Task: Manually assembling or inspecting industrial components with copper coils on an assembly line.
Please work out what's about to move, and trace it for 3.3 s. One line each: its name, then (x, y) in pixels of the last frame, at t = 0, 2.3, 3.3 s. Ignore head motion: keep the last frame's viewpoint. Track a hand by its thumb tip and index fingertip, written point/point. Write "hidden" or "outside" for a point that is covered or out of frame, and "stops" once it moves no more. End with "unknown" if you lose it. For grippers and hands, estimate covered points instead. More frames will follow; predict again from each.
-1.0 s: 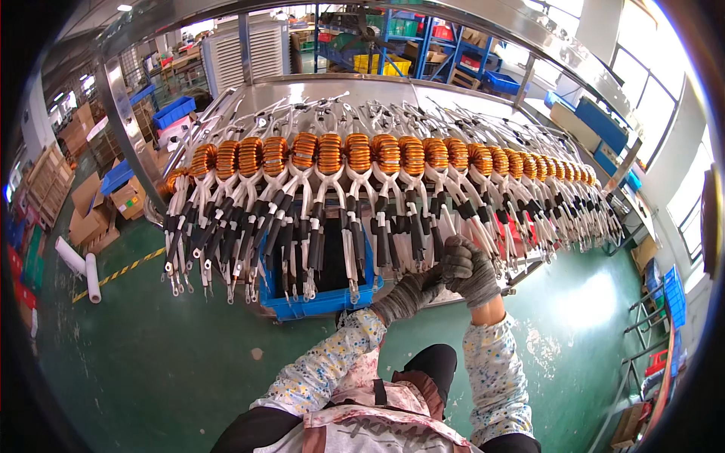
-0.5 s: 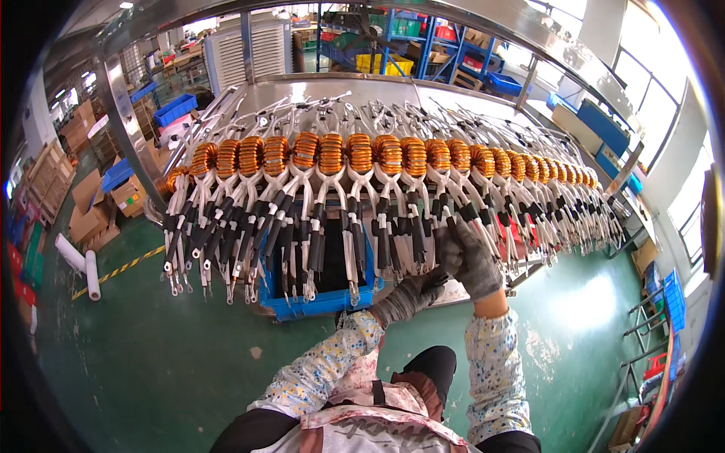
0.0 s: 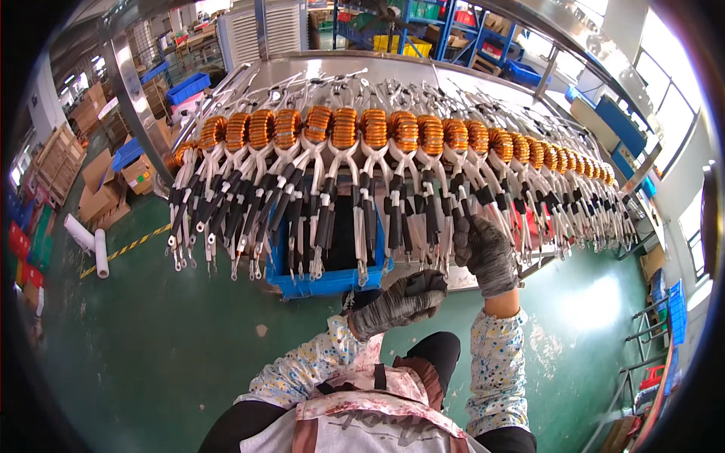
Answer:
bunch of black sleeves: (428, 299) (389, 341) (387, 337)
left hand: (442, 291)/(442, 294) (408, 329)/(406, 339) (388, 340)/(400, 327)
right hand: (479, 213)/(466, 221) (467, 243)/(458, 228) (487, 258)/(476, 251)

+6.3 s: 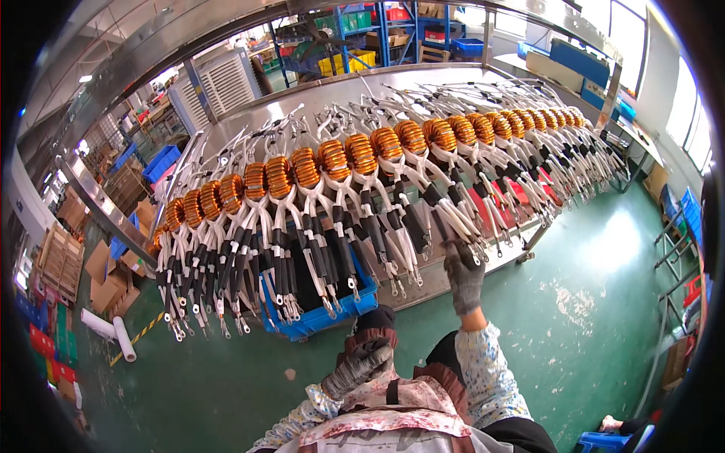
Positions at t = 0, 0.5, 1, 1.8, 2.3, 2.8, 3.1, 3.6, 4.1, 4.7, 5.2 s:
bunch of black sleeves: (378, 361) (382, 364) (380, 363) (382, 363) (391, 364) (383, 355) (391, 354) (385, 361) (406, 362) (397, 364) (397, 365)
black tubing sleeve: (449, 245) (435, 251) (440, 233) (430, 220) (433, 217) hidden hidden hidden hidden hidden hidden
black tubing sleeve: hidden hidden hidden hidden hidden hidden (392, 334) (504, 234) (472, 258) (439, 281) (468, 244)
bundle of white coil leads: (455, 217) (455, 217) (455, 217) (455, 217) (455, 217) (455, 217) (455, 217) (455, 217) (428, 233) (443, 232) (443, 232)
left hand: (388, 348)/(386, 357) (394, 352)/(394, 363) (386, 358)/(397, 348) (381, 360)/(388, 353) (393, 359)/(401, 356) (383, 342)/(398, 360) (390, 336)/(408, 348) (384, 345)/(397, 358) (413, 348)/(421, 361) (401, 351)/(408, 364) (403, 352)/(406, 369)
right hand: (451, 245)/(447, 242) (435, 256)/(429, 250) (437, 236)/(433, 233) (431, 225)/(425, 222) (444, 220)/(432, 221) (432, 264)/(431, 265) (401, 336)/(403, 326) (502, 239)/(502, 237) (438, 275)/(438, 257) (437, 279)/(437, 272) (473, 248)/(465, 245)

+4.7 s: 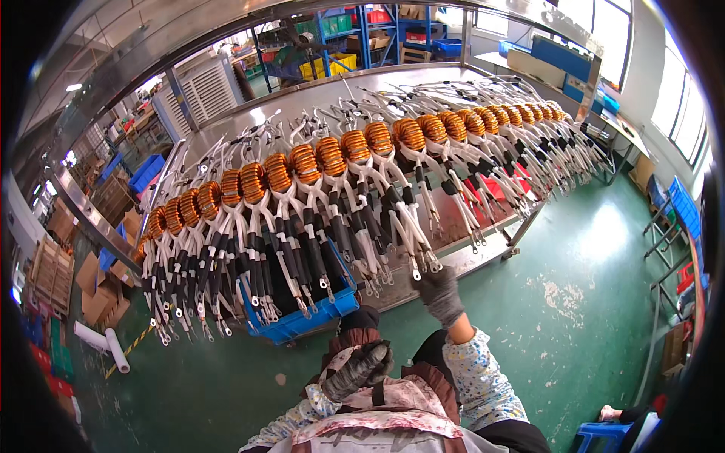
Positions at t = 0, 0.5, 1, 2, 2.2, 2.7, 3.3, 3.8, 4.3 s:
black tubing sleeve: (417, 279) (444, 241) (449, 224) (441, 225) (443, 213) (445, 211) (437, 218) hidden hidden
black tubing sleeve: hidden hidden hidden hidden hidden hidden hidden (446, 245) (448, 229)
left hand: (382, 350)/(390, 362) (385, 350)/(388, 368) (380, 354)/(384, 371) (383, 356)/(388, 369) (388, 353)/(391, 370) (384, 355)/(391, 361) (381, 350)/(384, 337) (381, 364)/(388, 357) (382, 359)/(375, 363)
right hand: (416, 277)/(415, 270) (450, 245)/(442, 243) (450, 223)/(446, 218) (448, 220)/(439, 229) (453, 214)/(444, 221) (450, 216)/(445, 219) (374, 349)/(381, 343) (460, 245)/(443, 246) (447, 232)/(443, 228)

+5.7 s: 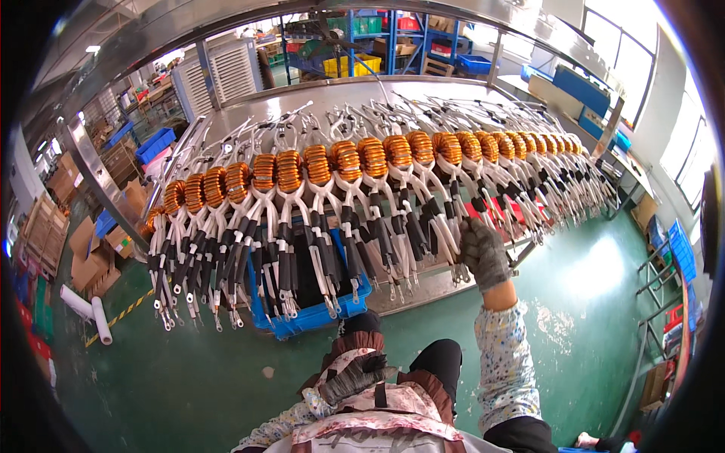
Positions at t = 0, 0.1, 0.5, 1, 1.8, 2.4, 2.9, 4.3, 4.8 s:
bunch of black sleeves: (374, 364) (380, 364) (375, 357) (382, 348) hidden hidden hidden hidden hidden
black tubing sleeve: hidden hidden hidden hidden (502, 285) (459, 262) (471, 275) (457, 249) (465, 232)
left hand: (385, 368)/(383, 365) (392, 367)/(389, 366) (383, 370)/(388, 360) (385, 359)/(395, 349) (455, 331)/(461, 319) (452, 285)/(449, 265) (467, 279)/(468, 278) (437, 314)/(445, 295) (369, 373)/(372, 356)
right hand: (474, 217)/(464, 226) (474, 216)/(461, 227) (474, 220)/(465, 230) (450, 298)/(455, 282) (507, 292)/(497, 291) (463, 266)/(454, 260) (484, 273)/(473, 268) (460, 242)/(464, 237) (464, 242)/(462, 231)

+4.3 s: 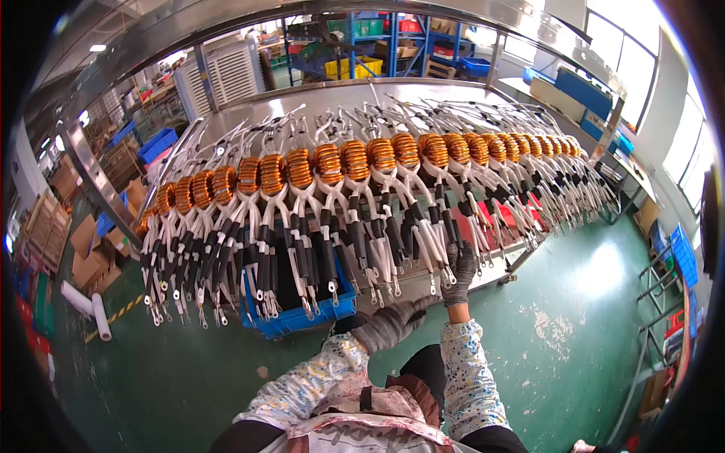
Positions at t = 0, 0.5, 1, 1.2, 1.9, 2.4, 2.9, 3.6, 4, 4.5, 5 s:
black tubing sleeve: (452, 254) (460, 236) (459, 237) (458, 235) (452, 230) hidden hidden hidden hidden hidden hidden
black tubing sleeve: hidden hidden hidden hidden hidden hidden hidden hidden hidden (516, 228) (506, 246)
left hand: (426, 320)/(435, 301) (358, 375)/(362, 358) (349, 365)/(354, 356) (350, 364)/(354, 356) (353, 364)/(356, 357) (362, 386)/(366, 383) (365, 312)/(370, 313) (417, 258)/(425, 263) (454, 307)/(461, 306) (473, 267)/(479, 275) (451, 282)/(459, 285)
right hand: (455, 246)/(460, 241) (459, 247)/(458, 236) (462, 240)/(453, 225) (461, 234)/(451, 221) (448, 229)/(444, 218) (406, 353)/(406, 351) (383, 328)/(384, 325) (411, 310)/(411, 306) (464, 306)/(455, 310) (516, 231)/(496, 230) (514, 241)/(494, 242)

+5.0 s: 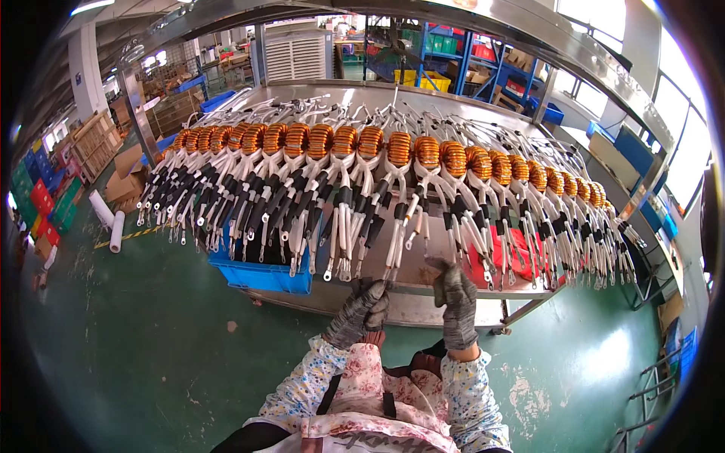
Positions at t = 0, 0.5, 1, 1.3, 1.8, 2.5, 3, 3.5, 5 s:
black tubing sleeve: (435, 263) (414, 267) (420, 263) (423, 243) stops
black tubing sleeve: hidden hidden hidden hidden hidden (387, 319) (421, 255) (402, 264) (437, 237)
left hand: (377, 286)/(387, 294) (378, 342)/(389, 343) (378, 349)/(381, 354) (376, 347)/(381, 354) (371, 365)/(382, 362) (390, 329)/(390, 340) (352, 346)/(370, 346) (353, 353)/(367, 353) (374, 352)/(377, 354)
right hand: (456, 265)/(437, 261) (428, 268)/(414, 272) (428, 262)/(415, 268) (428, 252)/(418, 251) (433, 246)/(424, 256) (394, 322)/(398, 312) (424, 257)/(413, 260) (409, 267)/(399, 268) (445, 238)/(430, 239)

